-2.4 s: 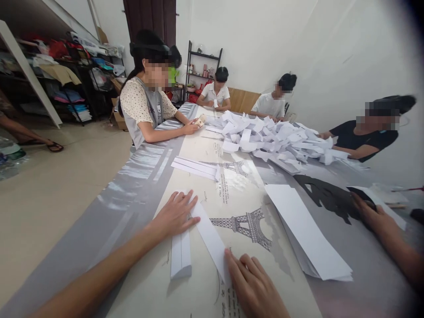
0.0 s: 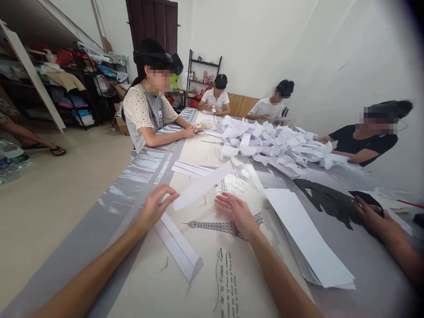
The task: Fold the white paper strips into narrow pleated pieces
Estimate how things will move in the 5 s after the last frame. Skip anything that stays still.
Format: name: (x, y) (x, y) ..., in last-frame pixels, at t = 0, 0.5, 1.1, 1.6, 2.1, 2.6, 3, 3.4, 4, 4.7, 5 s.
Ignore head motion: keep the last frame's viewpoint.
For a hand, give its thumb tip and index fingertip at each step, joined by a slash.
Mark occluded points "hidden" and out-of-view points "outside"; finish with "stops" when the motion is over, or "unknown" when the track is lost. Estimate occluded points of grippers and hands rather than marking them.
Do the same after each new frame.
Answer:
white paper strip: (203, 185) (232, 201) (222, 233) (219, 234) (217, 235) (221, 234) (218, 235) stops
left hand: (178, 194)/(175, 198) (203, 226)/(199, 232) (195, 218)/(199, 210) (198, 223)/(202, 215) (198, 224)/(203, 214) (199, 225)/(202, 215) (199, 227)/(204, 217) (200, 228)/(204, 218) (195, 217)/(199, 207) (198, 220)/(201, 205) (199, 223)/(201, 207)
right hand: (229, 193)/(223, 194) (235, 193)/(247, 184) (216, 217)/(210, 202) (215, 215)/(209, 206) (214, 215)/(206, 213) (216, 209)/(211, 201) (215, 220)/(207, 211) (205, 216)/(200, 211) (199, 225)/(195, 208) (206, 221)/(194, 208) (204, 222)/(194, 209)

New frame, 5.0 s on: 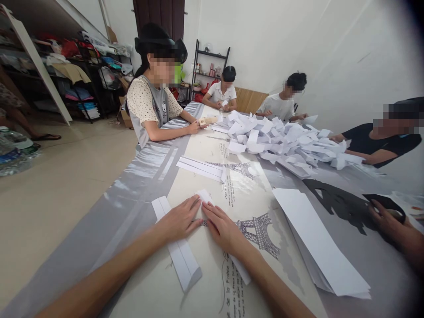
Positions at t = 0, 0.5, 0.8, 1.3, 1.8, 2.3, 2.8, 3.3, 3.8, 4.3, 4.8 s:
left hand: (204, 221)/(206, 204) (205, 222)/(204, 204) (204, 221)/(204, 203) (204, 222)/(205, 203) (204, 220)/(205, 203) (204, 221)/(212, 207) (209, 221)/(212, 209) (220, 227)/(210, 205) (218, 227)/(208, 201) (216, 226)/(208, 201) (214, 233)/(207, 202)
right hand: (209, 220)/(199, 207) (210, 219)/(198, 207) (212, 221)/(204, 205) (212, 223)/(202, 211) (212, 238)/(206, 217) (232, 270)/(223, 245) (248, 302)/(239, 274) (246, 289)/(233, 270) (242, 272)/(232, 263) (217, 218)/(208, 215) (245, 280)/(232, 260)

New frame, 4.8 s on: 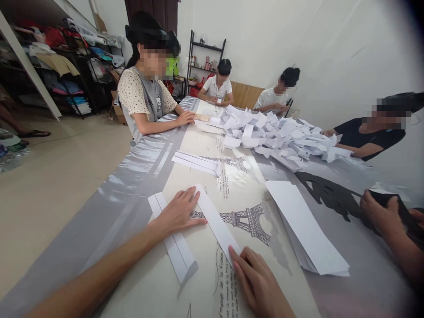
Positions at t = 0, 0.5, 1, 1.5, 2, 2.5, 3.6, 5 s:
white paper strip: (217, 225) (219, 231) (217, 231) (217, 231) (216, 229) (218, 222) (211, 211) (207, 225)
creased white paper strip: (172, 235) (168, 234) (166, 223) (171, 223) stops
left hand: (208, 224)/(202, 195) (198, 233)/(208, 212) (194, 208)/(199, 194) (194, 206)/(197, 190) (190, 196)/(193, 182) (191, 193)/(192, 185) (196, 211)/(201, 206) (196, 208)/(194, 198)
right hand: (237, 266)/(225, 248) (243, 279)/(231, 257) (242, 280)/(231, 257) (230, 245)/(230, 240) (231, 240)/(223, 228) (231, 234)/(221, 212) (211, 206)/(212, 202) (198, 219)/(194, 204)

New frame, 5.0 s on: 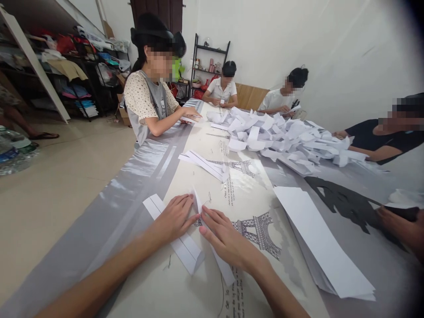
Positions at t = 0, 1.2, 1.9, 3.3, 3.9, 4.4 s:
left hand: (199, 215)/(198, 204) (197, 213)/(202, 200) (198, 213)/(203, 201) (203, 214)/(199, 193) (208, 218)/(200, 193) (211, 218)/(201, 194)
right hand: (202, 229)/(197, 211) (206, 232)/(196, 215) (206, 232)/(195, 213) (223, 265)/(215, 240) (226, 288)/(220, 259) (226, 274)/(217, 249)

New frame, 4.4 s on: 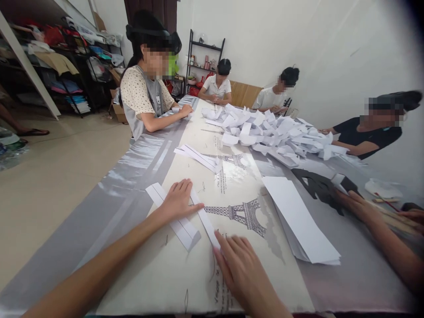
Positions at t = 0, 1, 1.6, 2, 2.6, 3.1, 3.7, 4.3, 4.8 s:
white paper strip: (206, 222) (204, 220) (198, 212) (197, 207) (198, 209) (197, 199) (198, 201) (197, 190) (195, 186)
left hand: (205, 205)/(195, 185) (198, 197)/(195, 184) (194, 203)/(199, 205) (192, 204)/(194, 207) (194, 206)/(194, 212) (178, 195)/(180, 198) (177, 198)/(179, 203) (162, 185)/(163, 194) (167, 184)/(170, 180)
right hand: (216, 249)/(209, 228) (215, 233)/(206, 220) (211, 219)/(210, 213) (205, 209)/(202, 206) (201, 209)/(201, 214) (216, 201)/(214, 207) (220, 200)/(219, 204) (234, 190)/(232, 193) (230, 188)/(226, 185)

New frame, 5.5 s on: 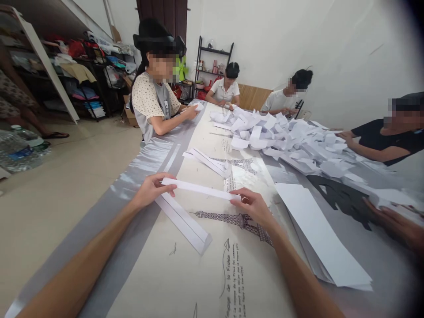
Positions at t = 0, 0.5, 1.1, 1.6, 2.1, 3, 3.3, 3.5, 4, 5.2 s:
white paper strip: (201, 189) (202, 199) (199, 209) (205, 209) (208, 209) (205, 216) stops
creased white paper strip: (182, 220) (182, 220) (182, 220) (190, 210) (191, 208) (190, 214) stops
left hand: (178, 185)/(176, 181) (179, 187)/(176, 185) (170, 182)/(165, 170) (194, 202)/(191, 187) (197, 200)/(197, 183) (201, 205)/(202, 188) stops
right hand: (232, 199)/(230, 194) (230, 204)/(233, 207) (215, 219)/(208, 215) (213, 219)/(208, 217) (219, 252)/(206, 226) (208, 250)/(207, 259) (207, 250)/(205, 258) stops

